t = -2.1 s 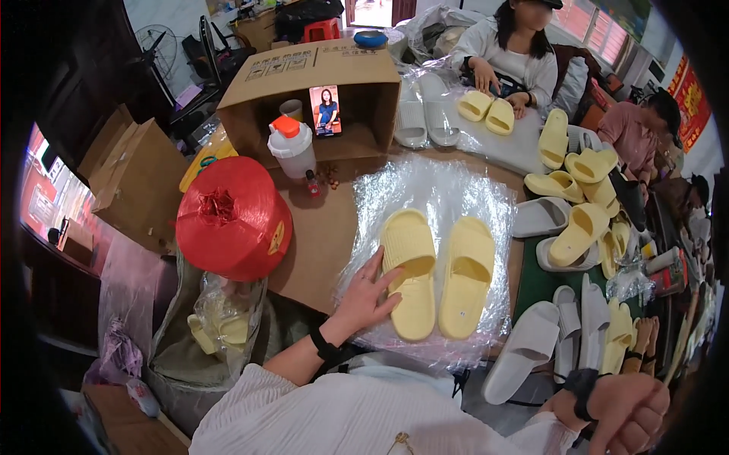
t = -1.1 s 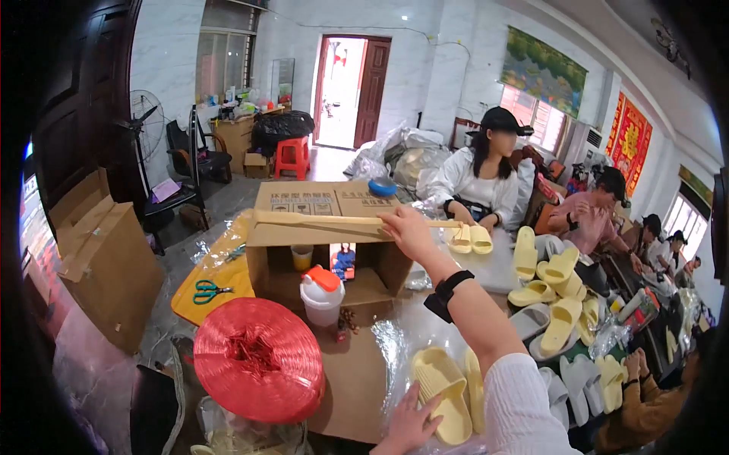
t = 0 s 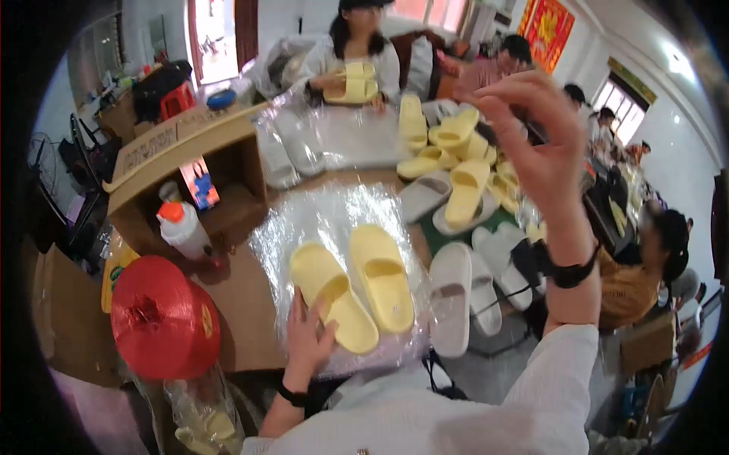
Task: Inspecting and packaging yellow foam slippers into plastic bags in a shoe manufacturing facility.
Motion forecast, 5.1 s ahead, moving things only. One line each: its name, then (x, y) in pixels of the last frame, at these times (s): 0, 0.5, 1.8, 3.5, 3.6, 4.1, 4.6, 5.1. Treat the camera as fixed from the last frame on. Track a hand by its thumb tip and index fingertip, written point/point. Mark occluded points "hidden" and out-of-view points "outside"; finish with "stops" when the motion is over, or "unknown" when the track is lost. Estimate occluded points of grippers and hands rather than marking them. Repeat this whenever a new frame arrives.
pair of yellow foam slippers: (357, 288) (357, 288) (352, 290) (373, 279) (392, 268) (430, 279) (447, 288) (409, 341)
pair of gray foam slippers: (458, 296) (456, 295) (500, 228) stops
left hand: (334, 324)/(323, 298) (326, 325)/(315, 301) (327, 331)/(316, 304) (356, 331)/(340, 302) (354, 330)/(339, 303) (359, 329)/(350, 302) (375, 327)/(371, 302) (367, 298)/(366, 278)
right hand: (486, 107)/(489, 98) (446, 304)/(471, 269) (337, 298)/(361, 278) (386, 278)/(389, 286) (408, 272)/(403, 275) (448, 281)/(440, 281) (462, 289)/(455, 284) (431, 339)/(421, 329)

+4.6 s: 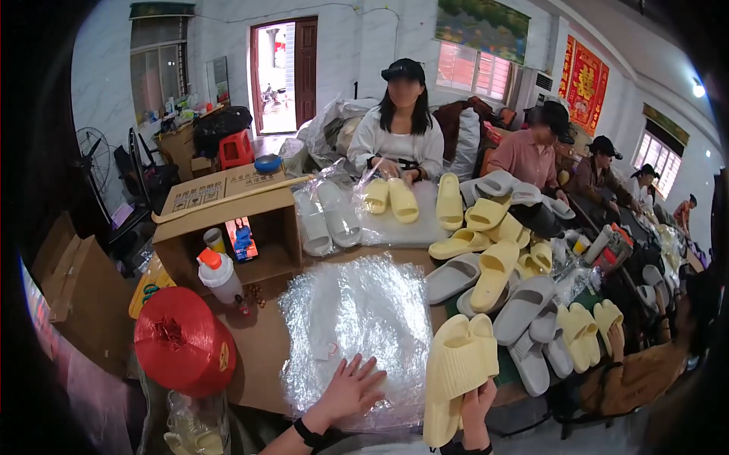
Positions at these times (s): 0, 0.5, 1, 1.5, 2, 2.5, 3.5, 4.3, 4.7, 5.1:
pair of yellow foam slippers: (459, 369) (406, 414) (419, 414) (408, 385) (409, 380) (497, 398) (428, 391) (382, 327) (384, 332) (380, 334)
clear plastic bag: (357, 339) (369, 331) (365, 345) (371, 344) (367, 340) (365, 349) (363, 345) (368, 346) (380, 348) (372, 346)
left hand: (382, 396)/(384, 372) (379, 369)/(383, 350) (380, 360)/(388, 350) (402, 394)/(414, 376) (354, 357)/(362, 345) (390, 389)/(389, 358) (390, 383)/(399, 366) (390, 406)/(393, 376) (355, 358)/(327, 339) (354, 367)/(321, 339)
right hand: (474, 372)/(469, 366) (428, 415)/(421, 405) (424, 417)/(435, 414) (406, 391)/(414, 386) (418, 372)/(425, 374) (507, 401)/(505, 396) (422, 396)/(433, 394) (389, 335)/(393, 325) (450, 403)/(440, 400) (405, 362)/(426, 346)

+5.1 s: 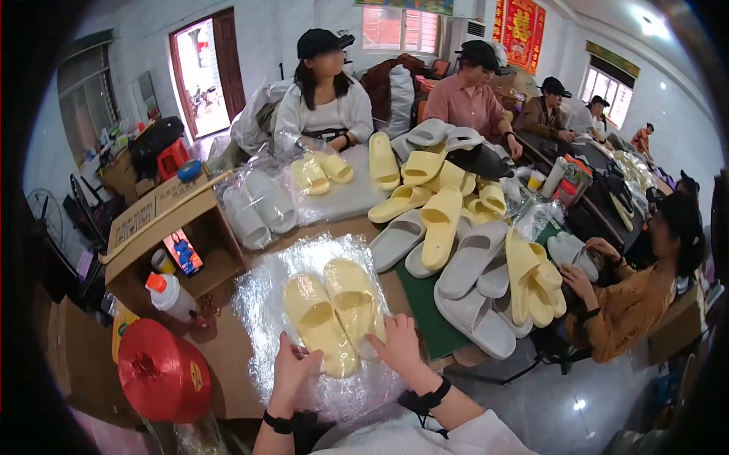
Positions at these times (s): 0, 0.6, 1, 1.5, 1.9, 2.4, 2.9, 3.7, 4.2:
pair of yellow foam slippers: (336, 315) (321, 307) (319, 301) (222, 336) (143, 449) (196, 431) (193, 442) stops
clear plastic bag: (334, 328) (326, 324) (327, 318) (236, 341) (150, 453) (201, 432) (197, 444) stops
left hand: (319, 355)/(282, 333) (299, 354)/(296, 327) (297, 357)/(293, 335) (237, 413)/(217, 395) outside (200, 434)/(207, 436) (200, 429)/(198, 423) (210, 260)/(205, 257) (209, 250)/(199, 248)
right hand: (368, 337)/(385, 317) (360, 347)/(376, 325) (352, 342)/(372, 322) (358, 356)/(354, 338) (350, 352)/(350, 341) (351, 354)/(351, 346) (342, 360)/(342, 350) (379, 359)/(381, 355) (399, 351)/(400, 348)

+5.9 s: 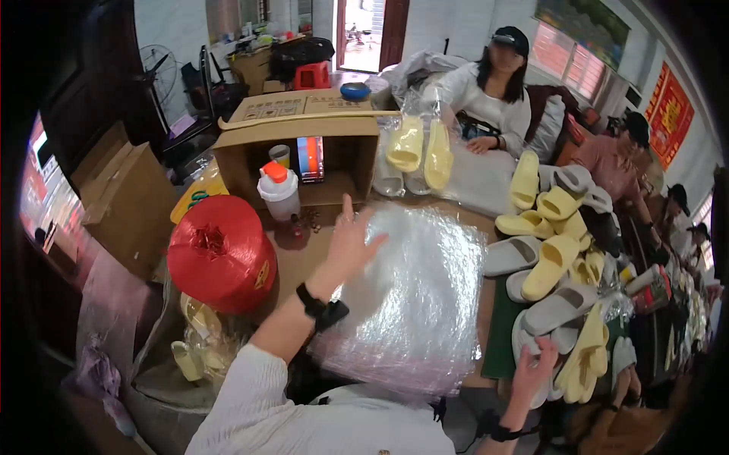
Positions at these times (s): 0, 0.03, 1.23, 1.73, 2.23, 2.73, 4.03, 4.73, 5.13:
pair of yellow foam slippers: (584, 355) (584, 355) (584, 355) (584, 355) (584, 355) (584, 355) (588, 345) (527, 268) (416, 291)
left hand: (386, 248)/(372, 220) (379, 232)/(365, 209) (340, 185)/(330, 180) (342, 177)/(333, 172) (332, 160)/(323, 155) (368, 196)/(357, 179) (389, 338)/(397, 305) (396, 337)/(402, 304) (400, 337)/(404, 310)
right hand: (527, 350)/(538, 341) (524, 350)/(534, 341) (518, 361)/(520, 360) (517, 362)/(519, 361) (516, 362)/(518, 361) (519, 353)/(523, 349) (587, 324)/(584, 330) (544, 282)/(544, 264) (395, 322)/(403, 317)

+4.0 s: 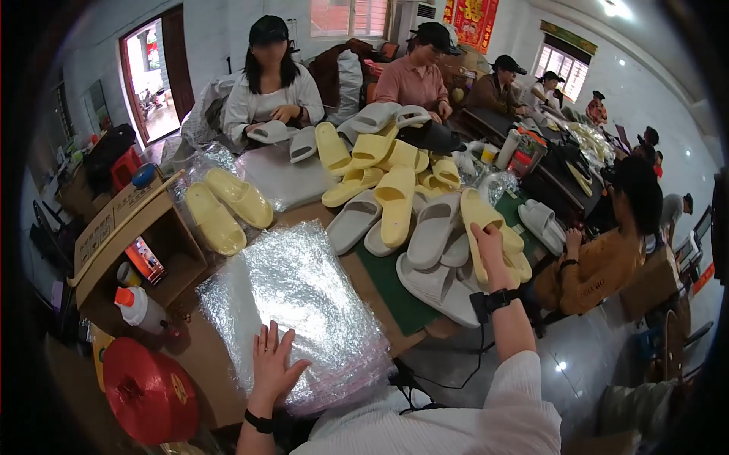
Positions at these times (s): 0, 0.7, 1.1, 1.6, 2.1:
pair of yellow foam slippers: (487, 237) (343, 237) (288, 314) (299, 320) (314, 307)
right hand: (471, 222)/(473, 228) (365, 240)/(356, 222) (287, 354)/(291, 345) (311, 323)/(312, 303) (315, 302)/(319, 297)

